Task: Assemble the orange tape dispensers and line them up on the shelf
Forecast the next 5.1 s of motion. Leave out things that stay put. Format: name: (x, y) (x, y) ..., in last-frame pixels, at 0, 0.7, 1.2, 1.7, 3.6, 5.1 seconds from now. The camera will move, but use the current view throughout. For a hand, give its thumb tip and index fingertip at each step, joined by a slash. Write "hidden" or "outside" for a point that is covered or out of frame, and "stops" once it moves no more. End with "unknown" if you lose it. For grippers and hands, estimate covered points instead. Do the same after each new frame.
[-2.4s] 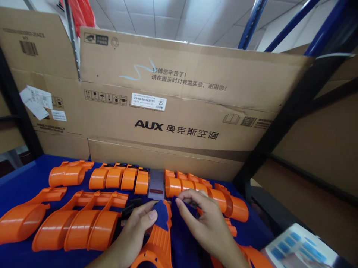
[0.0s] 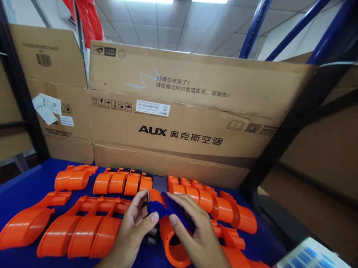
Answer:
orange tape dispenser: (169, 231) (159, 205) (169, 206) (155, 208) (89, 180) (89, 180)
orange tape dispenser: (80, 178) (80, 178) (80, 178) (80, 178) (84, 159) (154, 231)
blue plastic cover: (177, 209) (167, 220) (182, 207) (172, 196) hidden hidden
left hand: (155, 208)/(151, 189) (158, 211)/(150, 191) (155, 226)/(151, 184) (150, 229)/(151, 208) (77, 167)/(89, 153) (154, 206)/(152, 190)
right hand: (171, 212)/(167, 192) (163, 230)/(166, 199) (175, 209)/(181, 189) (188, 205)/(172, 194) (201, 194)/(186, 200) (177, 228)/(171, 225)

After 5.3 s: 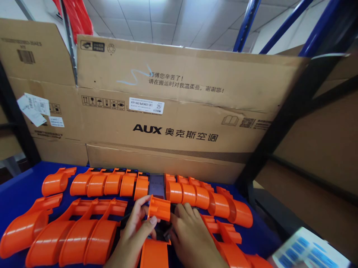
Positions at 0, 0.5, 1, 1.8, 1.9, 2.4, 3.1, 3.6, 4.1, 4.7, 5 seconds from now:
orange tape dispenser: (156, 235) (156, 236) (155, 235) (150, 232) (150, 232) (154, 235) (156, 235) (143, 234) (146, 239) stops
serrated metal blade: hidden hidden (179, 198) (177, 198) (177, 198) (173, 200) (165, 196) (155, 191) (159, 195) (162, 198) (160, 196)
left hand: (154, 213)/(151, 195) (155, 212)/(151, 195) (154, 209)/(149, 194) (151, 204)/(150, 193) (151, 204)/(150, 193) (154, 207)/(151, 194) (153, 208)/(150, 197) (146, 201)/(145, 190) (147, 203)/(149, 192) (151, 207)/(151, 194) (149, 206)/(150, 192)
right hand: (175, 225)/(165, 215) (173, 227)/(170, 225) (177, 198)/(175, 199) (176, 197)/(176, 205) (176, 196)/(175, 203) (172, 199)/(171, 203) (174, 198)/(174, 208) (170, 206)/(167, 206) (164, 227)/(163, 222) (162, 230)/(157, 217) (165, 220)/(161, 214)

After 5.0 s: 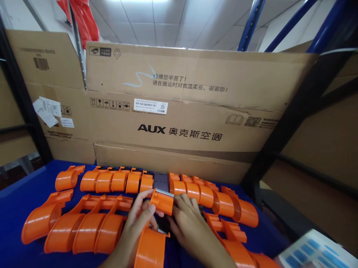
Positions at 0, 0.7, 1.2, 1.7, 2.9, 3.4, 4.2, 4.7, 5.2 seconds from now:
orange tape dispenser: (154, 231) (154, 233) (161, 233) (160, 233) (152, 231) (154, 231) (157, 231) (155, 231) (153, 228)
serrated metal blade: (164, 193) (164, 192) hidden hidden (158, 188) (161, 190) (159, 190) (157, 194) (155, 192)
black plastic guard: hidden hidden (169, 198) (162, 198) (157, 194) (160, 197) (159, 197) (157, 200) (154, 198)
small blue side cap: hidden hidden hidden hidden hidden hidden hidden (173, 197) (168, 202)
left hand: (154, 201)/(155, 189) (155, 202)/(154, 190) (158, 208)/(154, 192) (159, 208)/(153, 190) (151, 203)/(146, 186) (154, 204)/(150, 187) (159, 207)/(152, 189) (160, 205)/(158, 197) (157, 200)/(155, 193)
right hand: (169, 216)/(165, 211) (168, 218)/(166, 209) (175, 206)/(170, 193) (171, 206)/(166, 188) unknown

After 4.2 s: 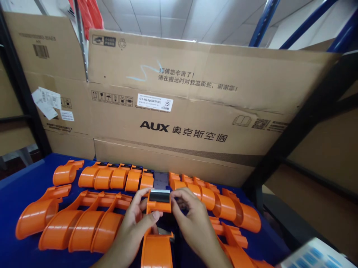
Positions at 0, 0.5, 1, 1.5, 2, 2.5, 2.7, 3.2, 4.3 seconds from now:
orange tape dispenser: (157, 233) (155, 234) (153, 231) (155, 233) (157, 234) (159, 247) (158, 248) (148, 242) (150, 243)
black plastic guard: (159, 197) (157, 201) (155, 199) (157, 201) (159, 204) (162, 211) (159, 211) hidden hidden
small blue side cap: hidden (175, 199) (169, 204) (169, 207) (172, 209) (167, 223) (164, 221) (144, 205) (149, 204)
left hand: (159, 208)/(153, 189) (161, 207)/(158, 197) (158, 201)/(156, 194) (159, 206)/(156, 193) (162, 208)/(158, 189) (168, 230)/(168, 197) (166, 224)/(166, 195) (143, 203)/(154, 191) (149, 205)/(159, 190)
right hand: (171, 200)/(168, 200) (172, 203)/(170, 194) (168, 208)/(169, 208) (170, 214)/(175, 225) (181, 208)/(177, 198) (170, 217)/(172, 210) (172, 215)/(174, 214) (164, 245)/(166, 246) (175, 207)/(177, 212)

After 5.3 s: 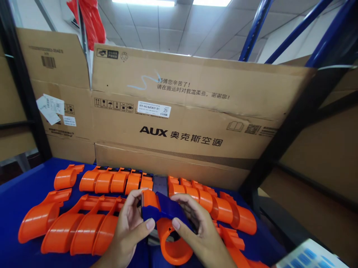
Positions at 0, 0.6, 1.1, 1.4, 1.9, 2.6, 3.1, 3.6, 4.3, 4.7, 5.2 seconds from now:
orange tape dispenser: (167, 229) (157, 203) (155, 202) (154, 202) (158, 213) (72, 162) (76, 175) stops
orange tape dispenser: (67, 177) (67, 177) (67, 177) (67, 177) (67, 177) (67, 177) hidden hidden (169, 229) (169, 237) (152, 226)
blue plastic cover: (171, 208) (164, 219) (162, 219) (167, 216) (178, 192) hidden hidden hidden hidden hidden hidden
left hand: (151, 217)/(146, 192) (153, 210)/(144, 194) (152, 209)/(141, 196) (152, 213)/(142, 185) (160, 228)/(153, 215) (71, 170)/(81, 153) (72, 184)/(87, 160) unknown
right hand: (174, 218)/(173, 196) (169, 229)/(167, 200) (168, 230)/(166, 201) (167, 229)/(170, 198) (183, 209)/(177, 193) (186, 200)/(171, 202) (186, 201)/(171, 205) (184, 201)/(171, 208) (189, 190)/(181, 194) (188, 192)/(180, 197) (181, 218)/(180, 216)

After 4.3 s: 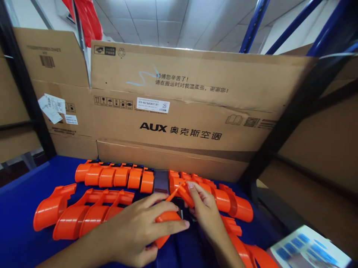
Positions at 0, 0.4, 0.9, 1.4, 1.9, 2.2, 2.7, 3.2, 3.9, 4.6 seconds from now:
orange tape dispenser: (169, 216) (170, 223) (154, 213) (154, 211) (155, 212) (155, 213) (158, 216) (159, 216) (163, 218) (153, 214)
serrated metal blade: hidden hidden hidden hidden (178, 211) (179, 213) (182, 184) (183, 184) (177, 184) (160, 176)
left hand: (158, 243)/(191, 220) (168, 200)/(174, 185) (152, 197)/(149, 178) (152, 195)/(149, 178) (152, 196)/(150, 179) (154, 196)/(151, 179) (156, 198)/(154, 182) (156, 197)/(156, 183) (161, 203)/(160, 183) (152, 193)/(153, 184)
right hand: (188, 181)/(181, 186) (187, 183)/(180, 189) (181, 208)/(180, 206) (184, 215)/(177, 205) (183, 203)/(177, 196) (184, 203)/(179, 203) (186, 184)/(189, 185) (188, 184)/(190, 185) (184, 190)/(182, 190) (177, 201)/(169, 188)

